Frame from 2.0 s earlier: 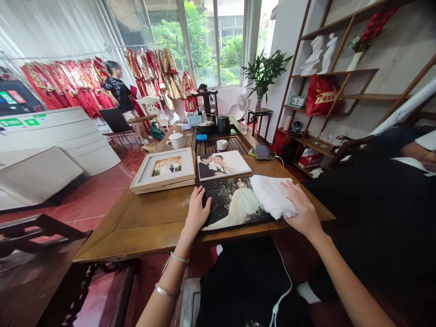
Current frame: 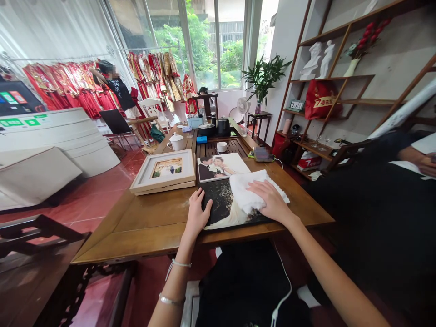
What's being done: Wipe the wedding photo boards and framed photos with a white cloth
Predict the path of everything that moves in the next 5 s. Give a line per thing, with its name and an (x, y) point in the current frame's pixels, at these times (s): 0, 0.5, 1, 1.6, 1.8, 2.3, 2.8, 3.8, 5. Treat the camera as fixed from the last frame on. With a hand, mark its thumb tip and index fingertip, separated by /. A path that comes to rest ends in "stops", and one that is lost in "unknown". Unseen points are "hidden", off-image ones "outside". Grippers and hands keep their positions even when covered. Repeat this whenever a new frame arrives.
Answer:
white cloth: (255, 191) (262, 186) (257, 209) (257, 190) (254, 197) (268, 193) (253, 187) (242, 197) (248, 213)
right hand: (261, 204)/(246, 191) (269, 196)/(256, 185) (267, 222)/(250, 211) (246, 192)/(244, 184) (241, 217)/(237, 193) (253, 207)/(253, 190) (241, 205)/(239, 187) (231, 220)/(227, 197) (238, 233)/(233, 214)

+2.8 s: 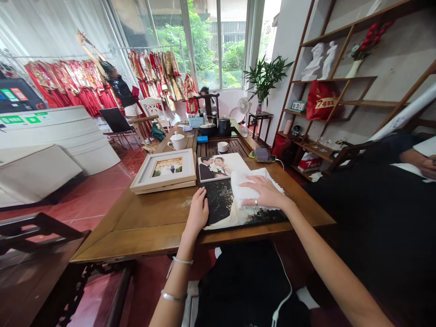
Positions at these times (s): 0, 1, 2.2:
white cloth: (254, 188) (242, 197) (249, 214)
right hand: (242, 206)/(239, 187) (232, 220)/(228, 197) (238, 234)/(233, 215)

